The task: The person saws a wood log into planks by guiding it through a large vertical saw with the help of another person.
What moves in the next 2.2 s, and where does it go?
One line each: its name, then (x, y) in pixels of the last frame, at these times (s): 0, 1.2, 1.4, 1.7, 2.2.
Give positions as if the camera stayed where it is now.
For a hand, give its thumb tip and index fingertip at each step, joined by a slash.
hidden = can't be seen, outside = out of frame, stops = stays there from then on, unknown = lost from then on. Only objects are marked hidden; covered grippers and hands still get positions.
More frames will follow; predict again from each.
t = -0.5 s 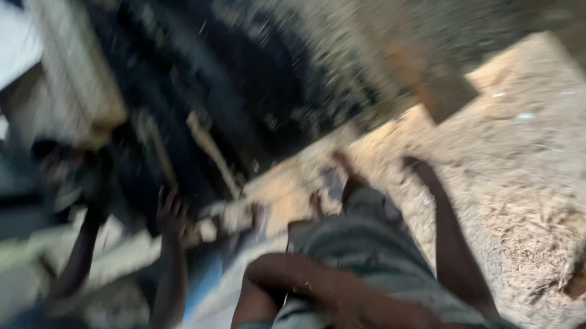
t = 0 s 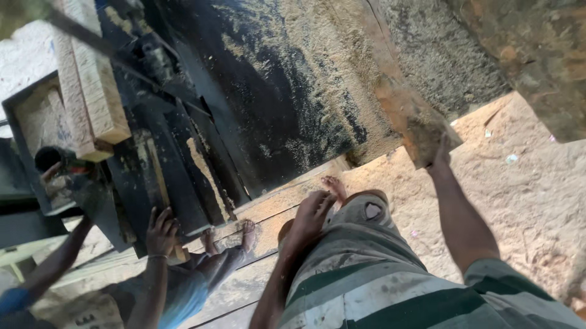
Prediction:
long brown wood log: (396, 87) outside outside outside (88, 297)
left hand: (338, 202)/(333, 200) outside outside outside (287, 256)/(291, 252)
right hand: (445, 126)/(435, 132) outside outside outside/(323, 314) (294, 252)/(298, 223)

